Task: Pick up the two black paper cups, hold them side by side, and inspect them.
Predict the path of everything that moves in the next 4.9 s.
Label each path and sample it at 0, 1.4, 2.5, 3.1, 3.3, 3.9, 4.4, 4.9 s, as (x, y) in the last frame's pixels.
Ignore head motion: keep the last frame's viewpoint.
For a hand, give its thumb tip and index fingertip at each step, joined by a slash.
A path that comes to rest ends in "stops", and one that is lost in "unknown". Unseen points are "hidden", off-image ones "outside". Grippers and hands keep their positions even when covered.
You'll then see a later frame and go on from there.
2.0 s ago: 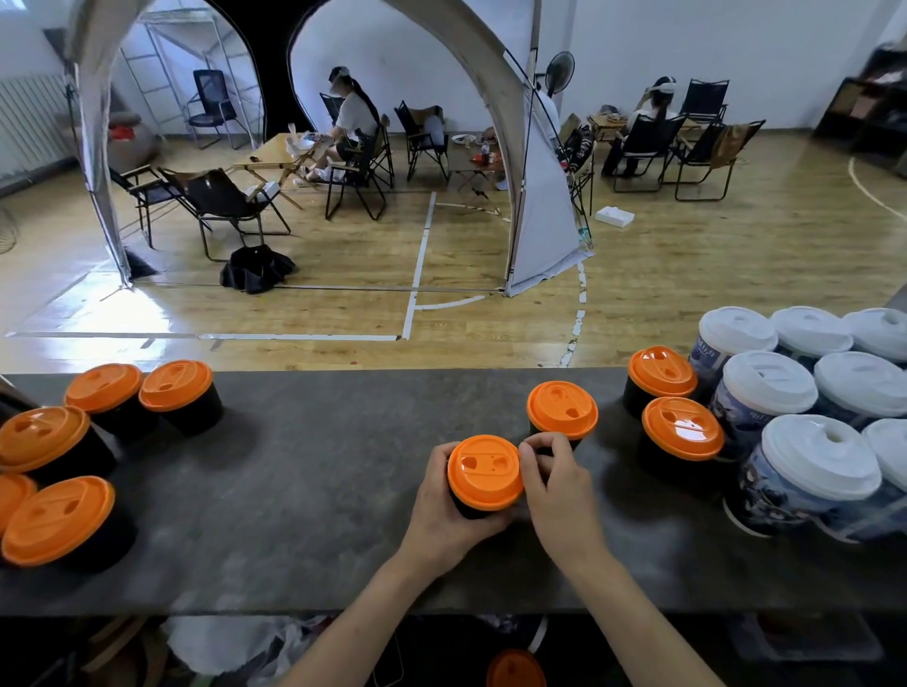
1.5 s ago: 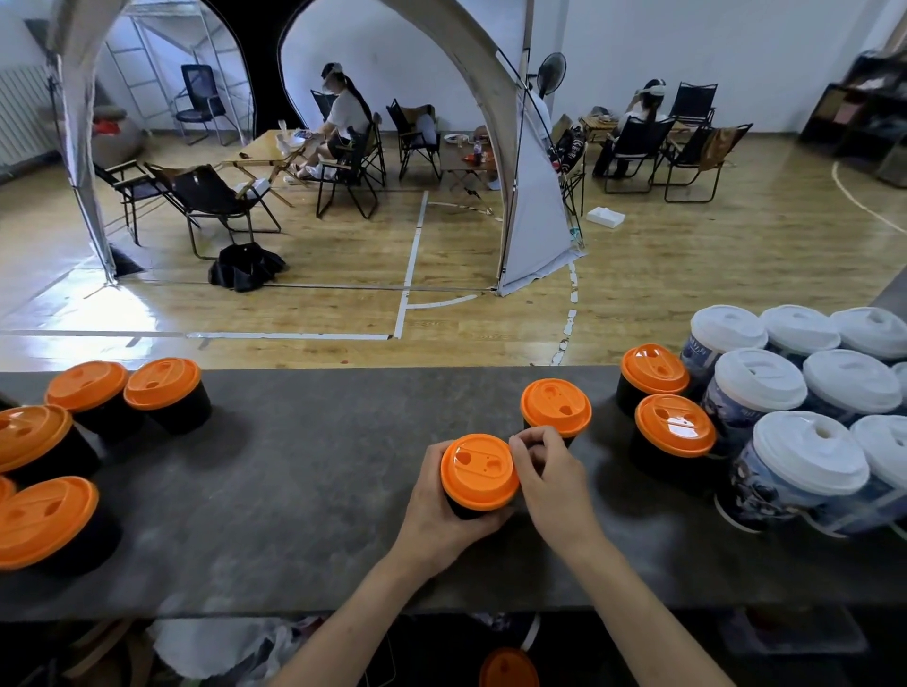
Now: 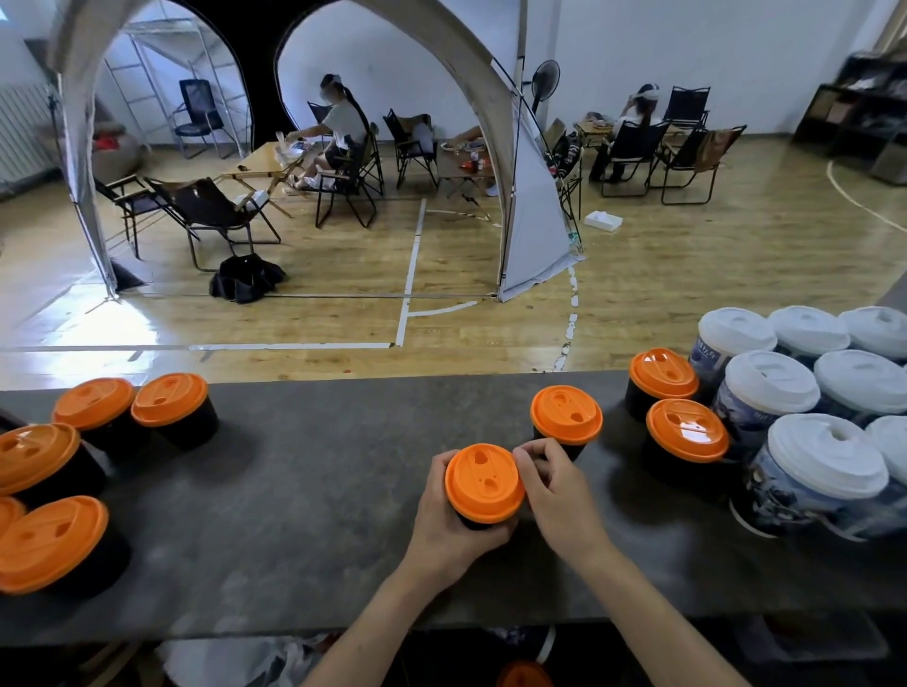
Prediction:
black paper cup with orange lid: (485, 489) (462, 379) (493, 344) (488, 316) (497, 310) (493, 315) (489, 318) (499, 317)
black paper cup with orange lid: (564, 422) (567, 383) (592, 348) (599, 327) (607, 326) (603, 325) (596, 327) (604, 325)
left hand: (516, 525)/(475, 458) (516, 390)/(463, 354) (561, 354)/(488, 309) (564, 331)/(479, 283) (578, 331)/(480, 275) (559, 327)/(488, 285) (555, 331)/(490, 290) (570, 330)/(491, 290)
right hand: (515, 449)/(513, 457) (564, 396)/(543, 379) (594, 339)/(567, 336) (623, 318)/(567, 319) (576, 316)/(568, 317) (588, 313)/(571, 319) (579, 320)/(571, 322) (577, 314)/(572, 317)

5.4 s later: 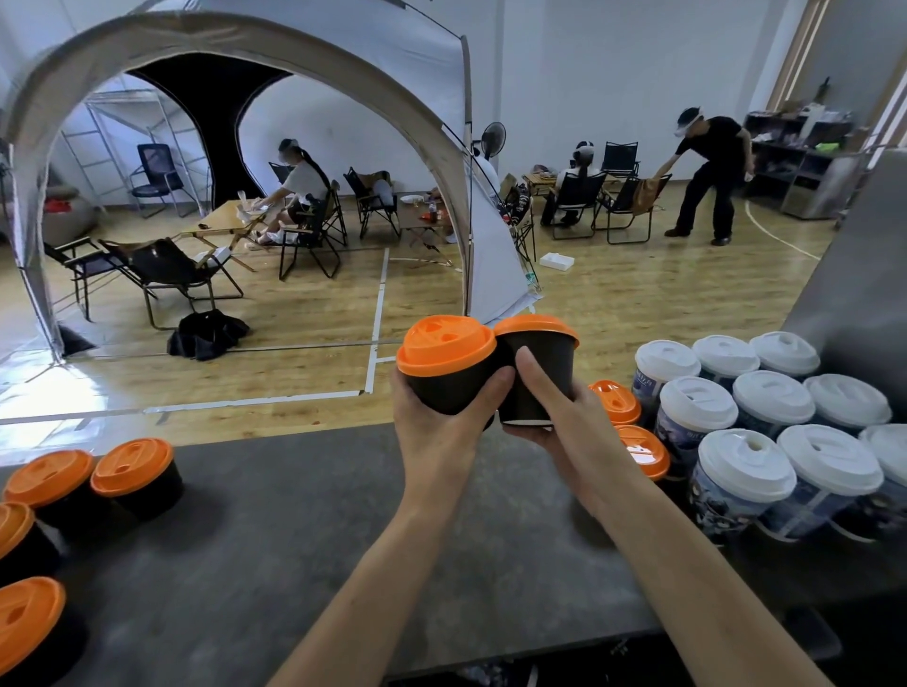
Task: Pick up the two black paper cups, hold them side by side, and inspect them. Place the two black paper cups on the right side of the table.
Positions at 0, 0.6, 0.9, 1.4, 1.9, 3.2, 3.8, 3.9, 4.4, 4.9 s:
black paper cup with orange lid: (449, 367) (444, 370) (452, 371) (472, 397) (484, 493) (471, 484) (466, 460) (472, 456) (474, 448) (482, 447)
black paper cup with orange lid: (536, 370) (533, 375) (539, 378) (569, 410) (682, 542) (668, 537) stops
left hand: (512, 374)/(438, 339) (500, 375)/(437, 343) (512, 378)/(439, 343) (526, 411)/(466, 372) (527, 518)/(483, 475) (465, 471)/(462, 458) (467, 446)/(469, 439) (473, 447)/(471, 438) (471, 434)/(474, 427) (480, 437)/(481, 422)
right hand: (515, 361)/(513, 362) (508, 368)/(513, 366) (514, 362)/(514, 363) (556, 406)/(546, 397) (634, 567)/(699, 523) (491, 493)/(475, 491) (509, 448)/(434, 500) (512, 445)/(438, 496) (519, 438)/(431, 484) (529, 440)/(446, 482)

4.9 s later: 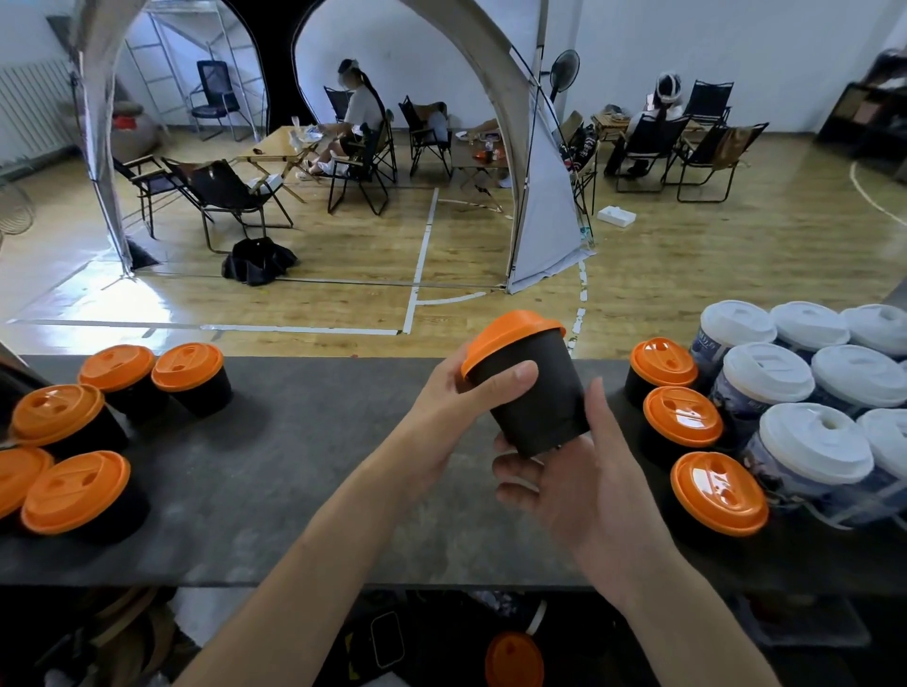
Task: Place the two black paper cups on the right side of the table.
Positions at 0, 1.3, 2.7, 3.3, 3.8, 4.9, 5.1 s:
black paper cup with orange lid: (527, 382) (526, 391) (529, 382) (513, 375) (528, 385) (557, 427) (569, 409)
left hand: (529, 371)/(527, 358) (528, 368)/(526, 354) (533, 372)/(525, 346) (520, 357)/(517, 338) (533, 371)/(523, 334) (566, 439)/(547, 420) (600, 430)/(553, 371)
right hand: (581, 380)/(485, 413) (574, 386)/(480, 419) (587, 385)/(493, 430) (570, 379)/(517, 412) (578, 388)/(496, 428) (541, 467)/(589, 428) (560, 475)/(603, 437)

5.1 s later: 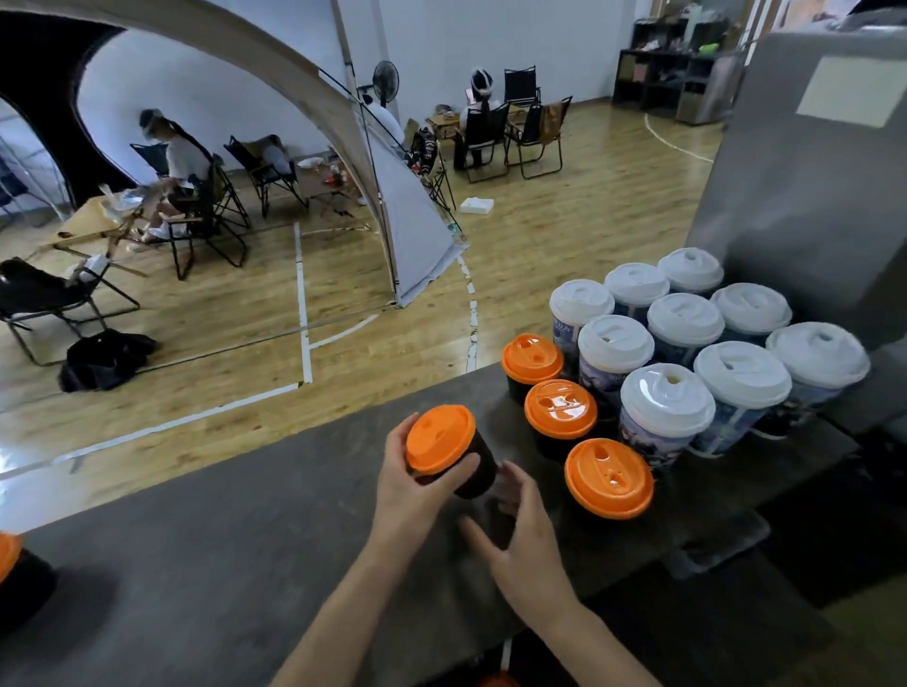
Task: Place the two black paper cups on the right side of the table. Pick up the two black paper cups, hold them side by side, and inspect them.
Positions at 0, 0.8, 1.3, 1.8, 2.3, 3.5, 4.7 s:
black paper cup with orange lid: (449, 450) (476, 393) stops
black paper cup with orange lid: outside outside outside outside outside (288, 522) (285, 523)
black paper cup with orange lid: (17, 578) (17, 578) (17, 578) (17, 578) (16, 567) (412, 492) (414, 522)
left hand: (483, 464)/(426, 413) (482, 442)/(432, 393) (279, 616)/(251, 598) outside outside (325, 524)/(278, 479) (446, 541)/(397, 492)
right hand: (463, 522)/(492, 464) (493, 513)/(485, 493) (364, 566)/(357, 539) (181, 664)/(179, 611) outside (372, 540)/(398, 467) (436, 488)/(416, 479)

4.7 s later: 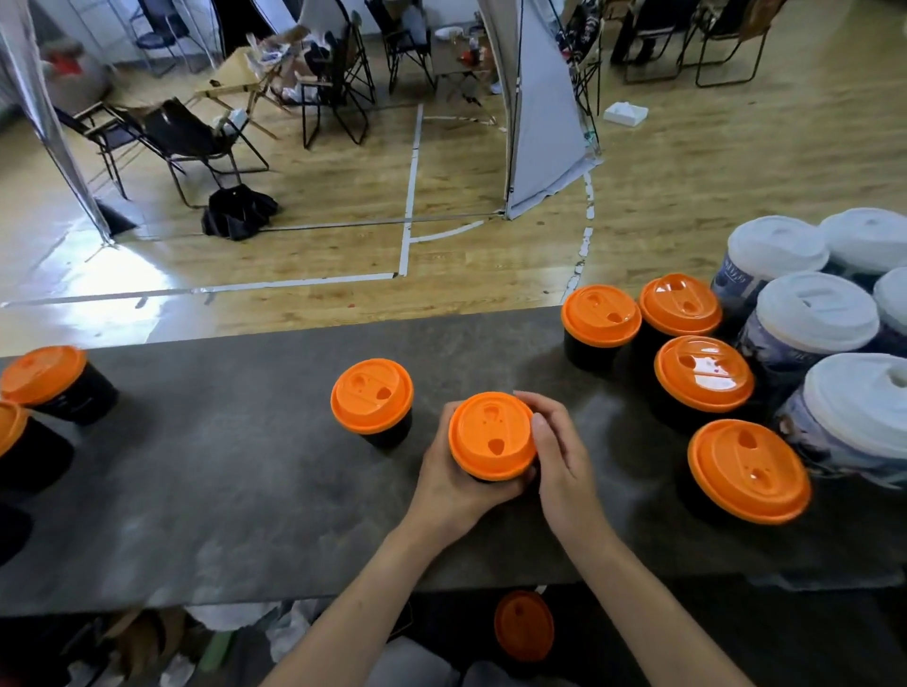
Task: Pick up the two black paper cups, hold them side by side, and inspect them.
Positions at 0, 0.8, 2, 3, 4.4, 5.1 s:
right hand: (533, 417)/(511, 401) (531, 403)/(522, 393) (536, 405)/(530, 398) (525, 404)/(524, 387) (518, 381)/(512, 385) (518, 385)/(518, 380)

